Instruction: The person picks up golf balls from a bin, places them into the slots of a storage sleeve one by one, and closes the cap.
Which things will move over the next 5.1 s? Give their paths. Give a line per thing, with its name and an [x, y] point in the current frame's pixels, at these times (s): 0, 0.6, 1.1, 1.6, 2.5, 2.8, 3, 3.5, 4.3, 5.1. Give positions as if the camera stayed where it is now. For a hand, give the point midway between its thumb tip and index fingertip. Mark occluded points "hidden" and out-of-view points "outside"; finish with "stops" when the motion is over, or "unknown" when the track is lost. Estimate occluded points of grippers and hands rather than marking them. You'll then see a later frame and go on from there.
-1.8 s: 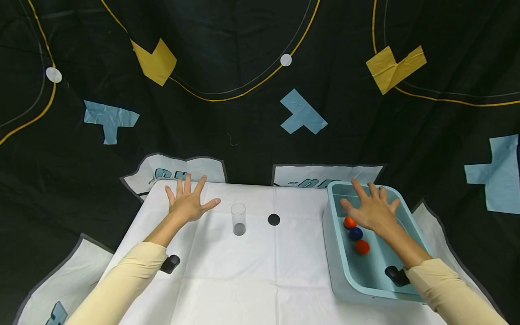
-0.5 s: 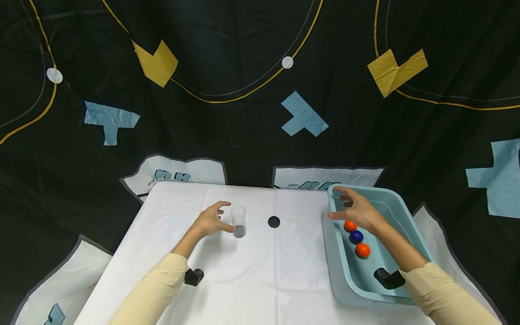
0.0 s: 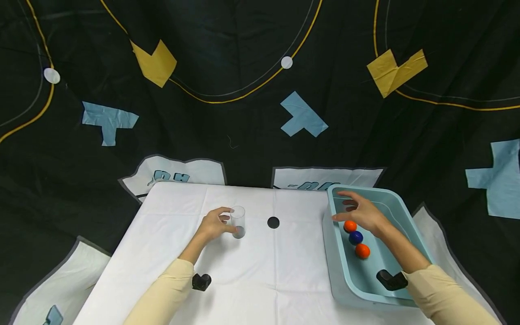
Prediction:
left hand: [237, 221] [239, 219] [239, 216] [243, 212] [247, 215] [247, 217] stops
right hand: [337, 205] [340, 204] [354, 205] [365, 209] [366, 233] [366, 235] [366, 237] [365, 241] [361, 246] [362, 238]

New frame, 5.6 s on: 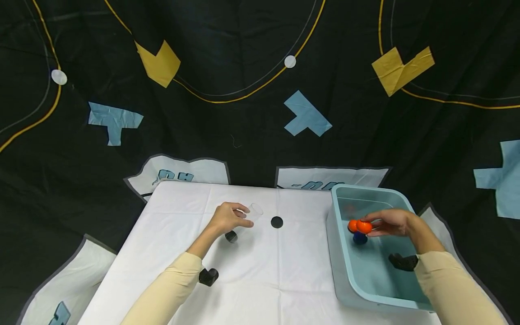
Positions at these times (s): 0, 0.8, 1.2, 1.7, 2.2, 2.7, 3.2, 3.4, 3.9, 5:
clear plastic sleeve with black base: [244, 222] [249, 223] [252, 223] [257, 225] [260, 226] [260, 226] [260, 226] stops
orange golf ball: [364, 227] [340, 203] [318, 202] [293, 204] [280, 208] [278, 211] [276, 212] [275, 212] [275, 213] [245, 233]
left hand: [253, 219] [258, 219] [262, 219] [267, 220] stops
right hand: [363, 220] [337, 198] [317, 197] [291, 199] [280, 204] [276, 207] [275, 207] [274, 208] [274, 208] [284, 202]

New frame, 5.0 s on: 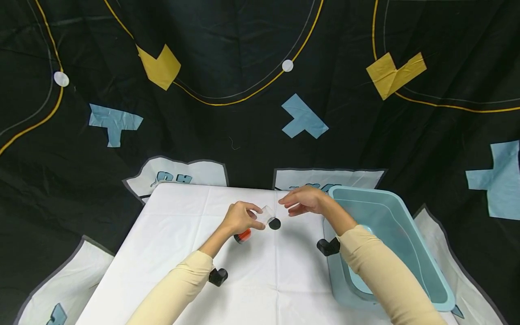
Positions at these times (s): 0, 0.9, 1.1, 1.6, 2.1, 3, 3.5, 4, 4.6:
right hand: [282, 203] [320, 194] [329, 195] [350, 207] [364, 216] [363, 232] [362, 235] stops

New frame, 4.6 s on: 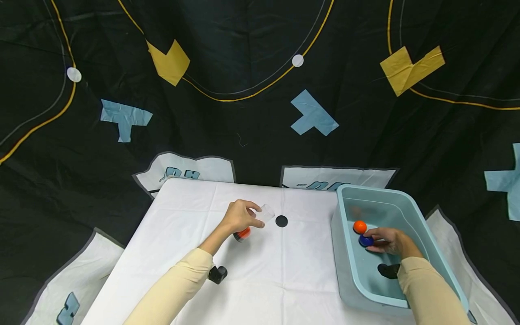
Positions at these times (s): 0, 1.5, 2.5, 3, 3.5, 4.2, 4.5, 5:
clear plastic sleeve with black base: [254, 223] [262, 224] [265, 224] [265, 225] [265, 225] [264, 225] [261, 225] [259, 225]
blue golf ball: [366, 240] [340, 196] [292, 208] [286, 211] [283, 213] [267, 221] [260, 224] [259, 225]
left hand: [263, 220] [272, 220] [275, 221] [275, 221] [275, 221] [275, 221] [271, 222] [269, 222]
right hand: [368, 236] [339, 192] [291, 204] [285, 207] [281, 209] [282, 209] [289, 206] [321, 190]

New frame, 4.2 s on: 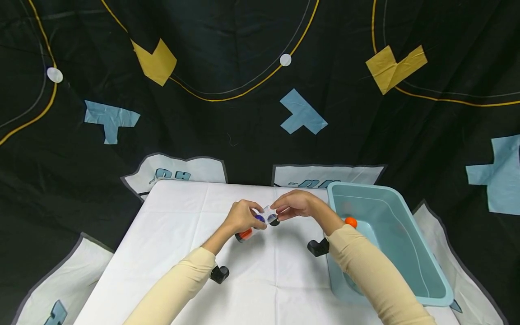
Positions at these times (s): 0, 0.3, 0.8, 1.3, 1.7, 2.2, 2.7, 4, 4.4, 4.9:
clear plastic sleeve with black base: [256, 224] [253, 224] [251, 225] [251, 225] [249, 224] stops
orange golf ball: [245, 233] [242, 234] [240, 234] [240, 234] [238, 234] stops
blue golf ball: [258, 220] [251, 224] [250, 224] [251, 224] [249, 223] stops
left hand: [266, 220] [263, 221] [261, 221] [261, 221] [258, 221] stops
right hand: [273, 208] [280, 205] [311, 188] [341, 188] [354, 197] [362, 209] [358, 218] [353, 222] [350, 222] [356, 217]

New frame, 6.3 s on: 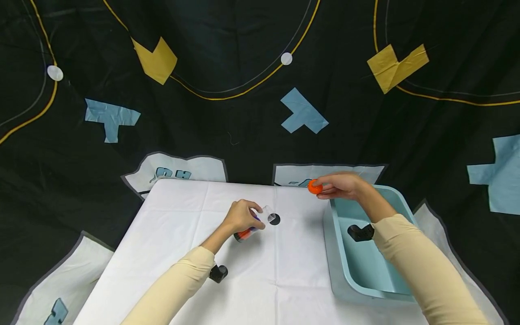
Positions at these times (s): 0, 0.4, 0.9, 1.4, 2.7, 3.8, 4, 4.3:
clear plastic sleeve with black base: [254, 223] [254, 223] [256, 223] [257, 224] [248, 225] [240, 227] stops
orange golf ball: [244, 233] [244, 233] [245, 233] [246, 233] [238, 235] [230, 238] stops
blue golf ball: [254, 223] [254, 223] [255, 223] [257, 224] [248, 228] [240, 229] stops
orange golf ball: [315, 187] [293, 199] [278, 207] [274, 211] [259, 217] [250, 218] stops
left hand: [265, 220] [265, 220] [266, 221] [267, 220] [259, 222] [251, 223] stops
right hand: [315, 184] [292, 197] [278, 205] [274, 209] [278, 208] [277, 216] stops

